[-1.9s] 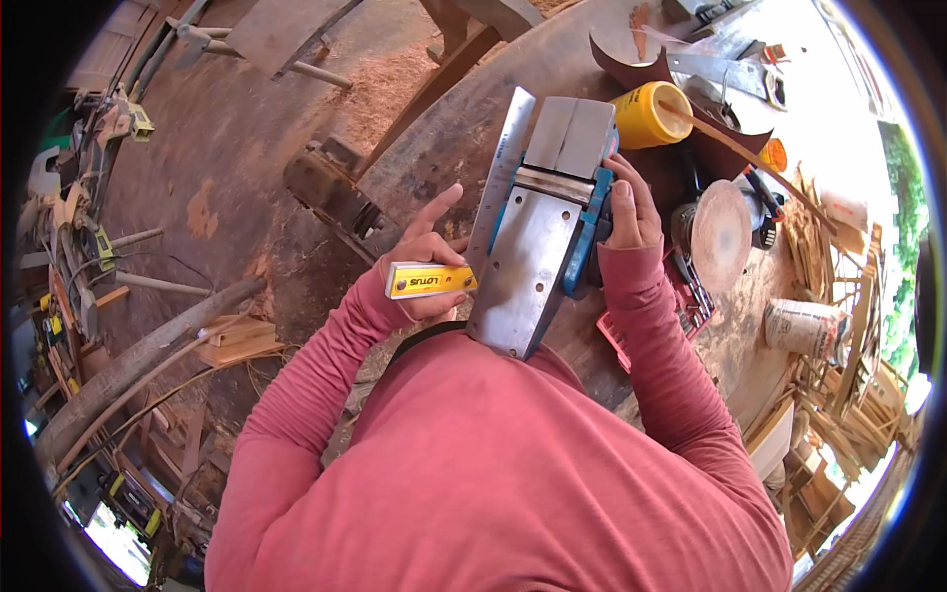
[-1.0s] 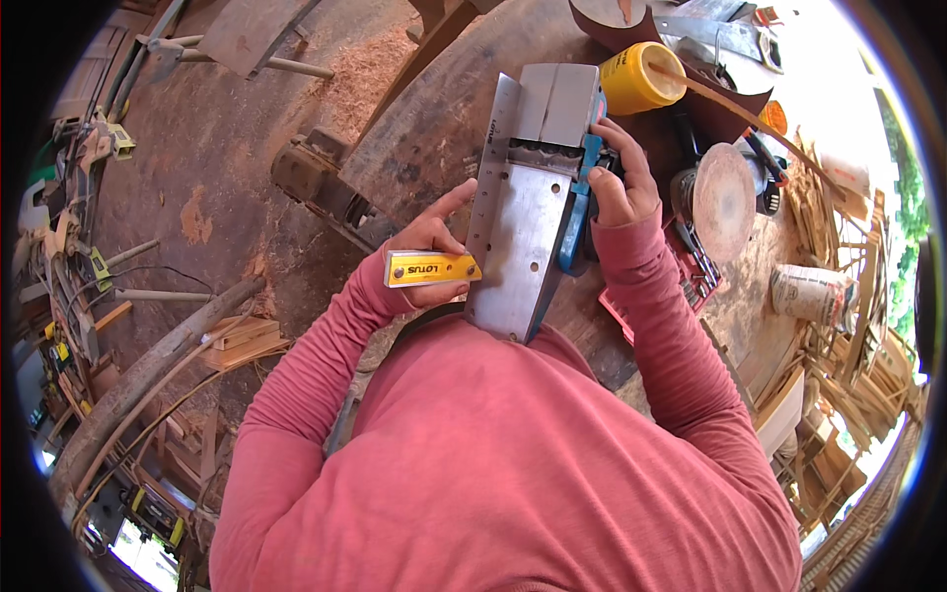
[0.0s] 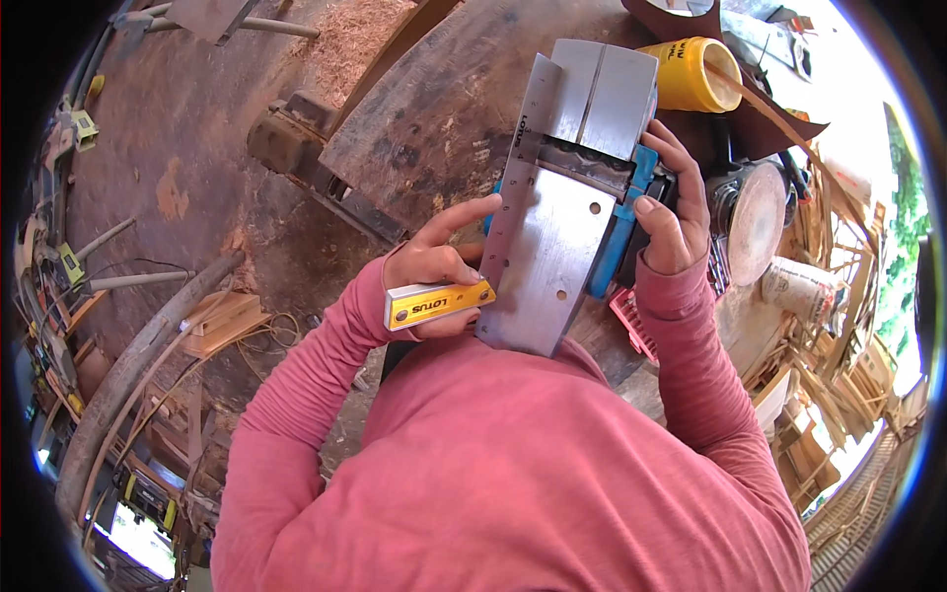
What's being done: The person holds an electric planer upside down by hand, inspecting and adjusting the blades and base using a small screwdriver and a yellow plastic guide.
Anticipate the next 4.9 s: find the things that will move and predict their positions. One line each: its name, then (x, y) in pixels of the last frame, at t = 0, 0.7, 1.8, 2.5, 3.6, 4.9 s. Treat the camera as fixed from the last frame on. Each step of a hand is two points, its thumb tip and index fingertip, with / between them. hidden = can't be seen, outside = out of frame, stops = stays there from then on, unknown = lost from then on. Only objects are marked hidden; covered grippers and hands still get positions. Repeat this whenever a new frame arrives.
right hand: (645, 210)/(647, 136) (648, 208)/(646, 133) (645, 207)/(643, 131) (648, 195)/(646, 134) stops

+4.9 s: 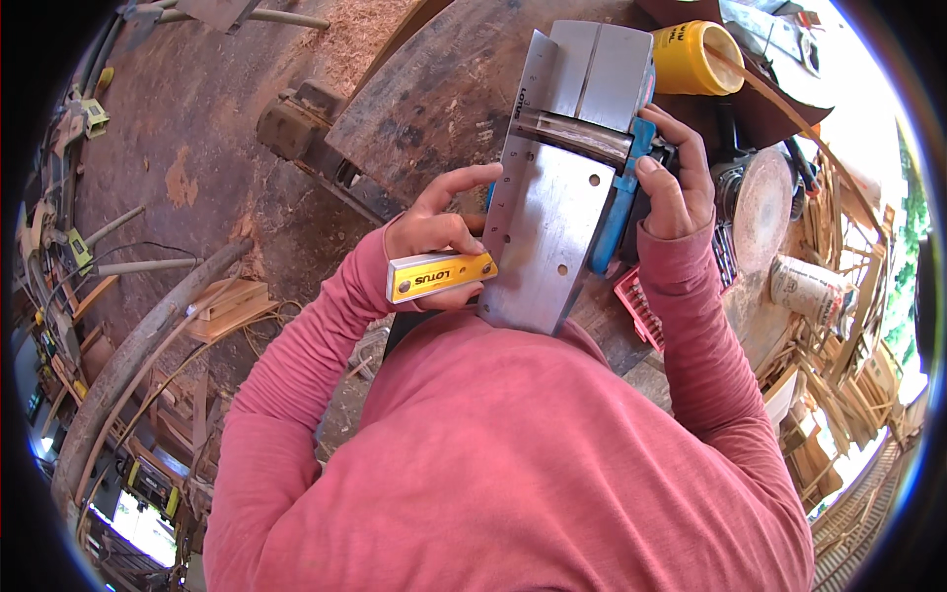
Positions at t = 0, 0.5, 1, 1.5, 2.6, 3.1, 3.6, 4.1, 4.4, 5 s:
blue electric planer with metal base: (568, 178) (568, 177) (569, 176) (568, 176) (566, 178) (551, 172) (573, 167) (586, 194) (538, 186) (553, 187)
try square with yellow handle and steel blade: (444, 274) (445, 273) (446, 273) (448, 270) (451, 276) (476, 255) (530, 207) stops
left hand: (480, 288)/(486, 251) (482, 289)/(487, 250) (482, 287)/(483, 252) (481, 283)/(481, 253) (483, 281)/(483, 248) (424, 184)/(430, 154) (518, 128)/(512, 96) (575, 156)/(571, 105) (527, 171)/(494, 88) (558, 168)/(523, 89)
right hand: (654, 170)/(649, 113) (653, 167)/(650, 114) (654, 165)/(650, 112) (651, 161)/(648, 117) (650, 152)/(643, 115) (627, 138)/(630, 112) (645, 151)/(652, 125) (673, 183)/(657, 149) (628, 152)/(595, 118) (609, 179)/(625, 155)

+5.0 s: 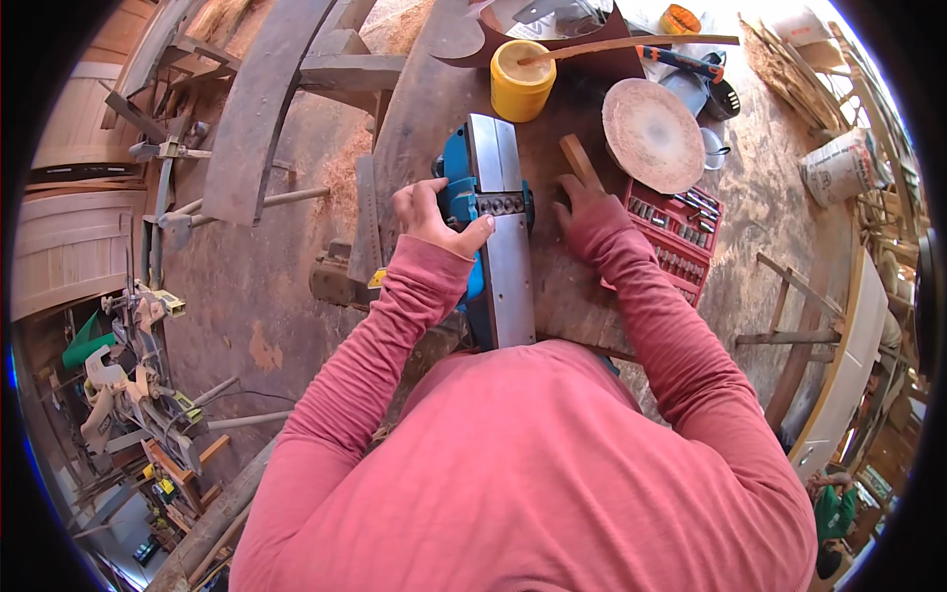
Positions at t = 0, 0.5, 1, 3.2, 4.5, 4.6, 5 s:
small ratchet wrench with red and black handle: hidden (556, 229) (531, 252) (535, 245) (530, 250) (527, 250) (516, 250)
left hand: (487, 222)/(438, 186) (481, 206)/(442, 180) (486, 187)/(444, 176) (486, 190)/(449, 174) (483, 194)/(449, 173) stops
right hand: (552, 204)/(556, 178) (560, 191)/(553, 180) (516, 179)/(513, 193) (528, 177)/(519, 200) (520, 176)/(511, 186) (516, 177)/(507, 188) (509, 172)/(500, 187)

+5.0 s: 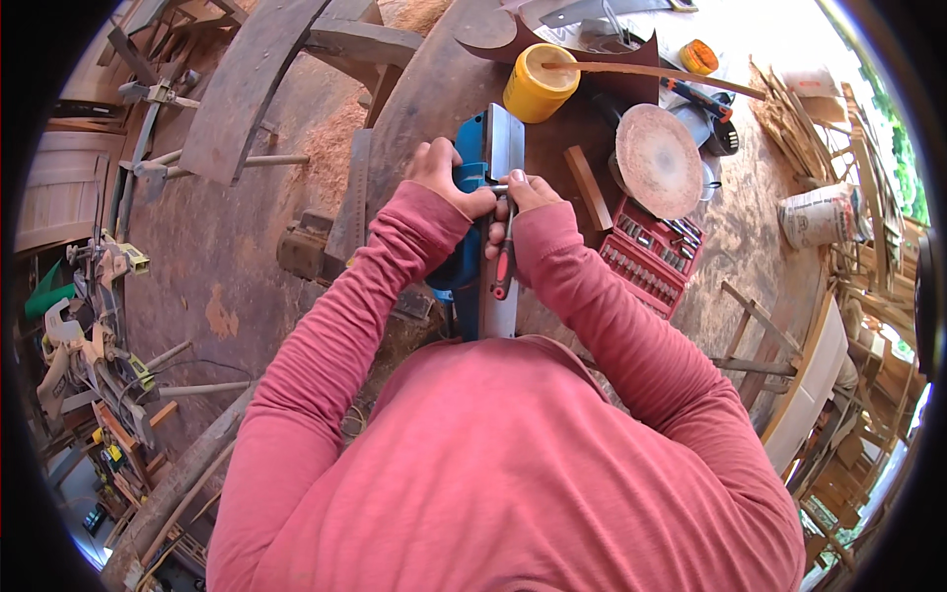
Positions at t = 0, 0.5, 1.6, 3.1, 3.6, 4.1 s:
small ratchet wrench with red and black handle: (506, 249) (514, 261) (518, 271) (533, 261) (526, 254) (525, 261)
right hand: (513, 170)/(499, 184) (514, 177)/(499, 182) (506, 182)/(497, 184) (534, 187)/(521, 191) stops

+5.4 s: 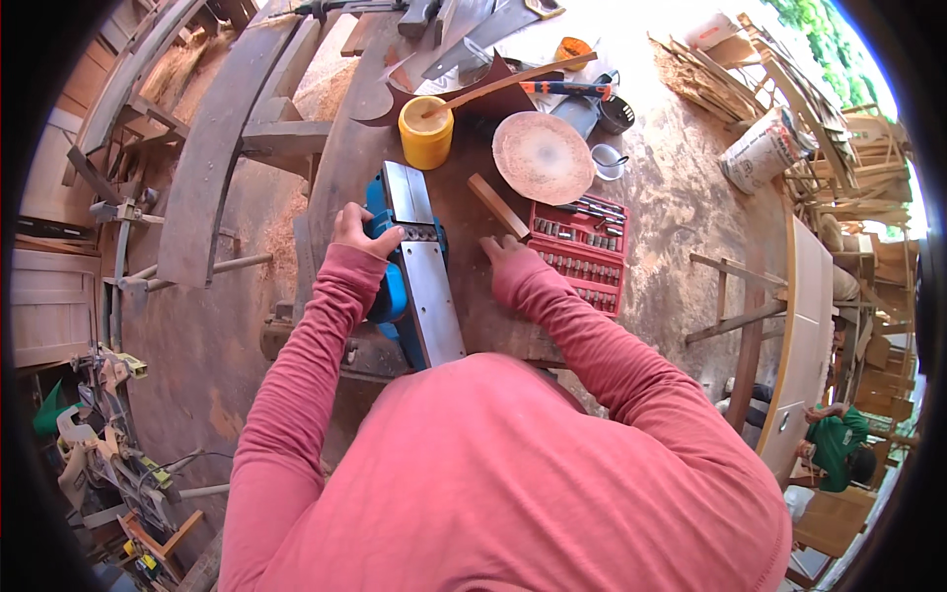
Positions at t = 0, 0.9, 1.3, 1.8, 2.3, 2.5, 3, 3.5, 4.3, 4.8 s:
blue electric planer with metal base: (416, 263) (422, 266) (426, 276) (415, 267) (419, 265) (419, 262) (417, 281) stops
try square with yellow handle and steel blade: (303, 259) (303, 259) (303, 259) (303, 259) (303, 259) (303, 259) (370, 313) (332, 343) (350, 351) (360, 356)
left hand: (398, 231)/(366, 222) (385, 251)/(374, 229) (382, 270)/(385, 254) (386, 288)/(385, 274) (392, 285)/(387, 275) (394, 295)/(386, 285) (369, 333)/(361, 298) (355, 343)/(327, 330) (379, 356)/(352, 339) (404, 348)/(383, 339)
right hand: (498, 269)/(486, 240) (437, 317)/(466, 276) (484, 300)/(488, 263) (425, 226)/(419, 187) (434, 254)/(422, 207) (429, 228)/(419, 199) (434, 237)/(433, 218) stops

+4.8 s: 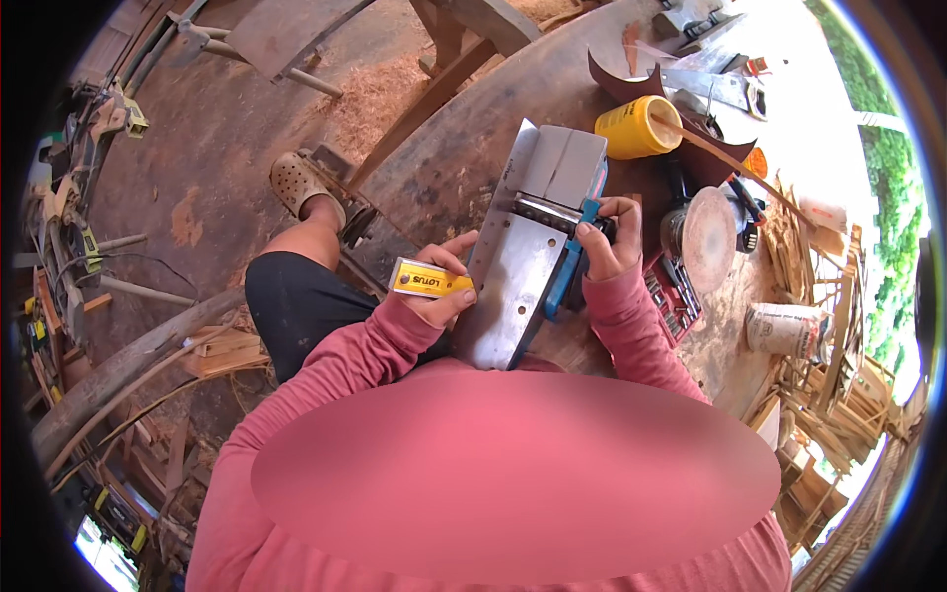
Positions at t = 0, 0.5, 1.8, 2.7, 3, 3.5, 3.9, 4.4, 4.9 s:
try square with yellow handle and steel blade: (432, 281) (432, 285) (429, 295) (428, 298) (433, 290) (439, 285) (436, 291) (433, 305) (432, 304)
left hand: (469, 296)/(456, 274) (466, 298)/(452, 276) (463, 308)/(451, 283) (463, 308)/(450, 284) (466, 303)/(453, 280) (471, 296)/(459, 270) (469, 302)/(457, 279) (465, 316)/(453, 291) (466, 315)/(453, 291)
right hand: (583, 229)/(598, 211) (587, 233)/(600, 210) (583, 240)/(597, 219) (578, 243)/(592, 229) (577, 243)/(590, 232) (578, 241)/(591, 229) (583, 240)/(599, 213) stops

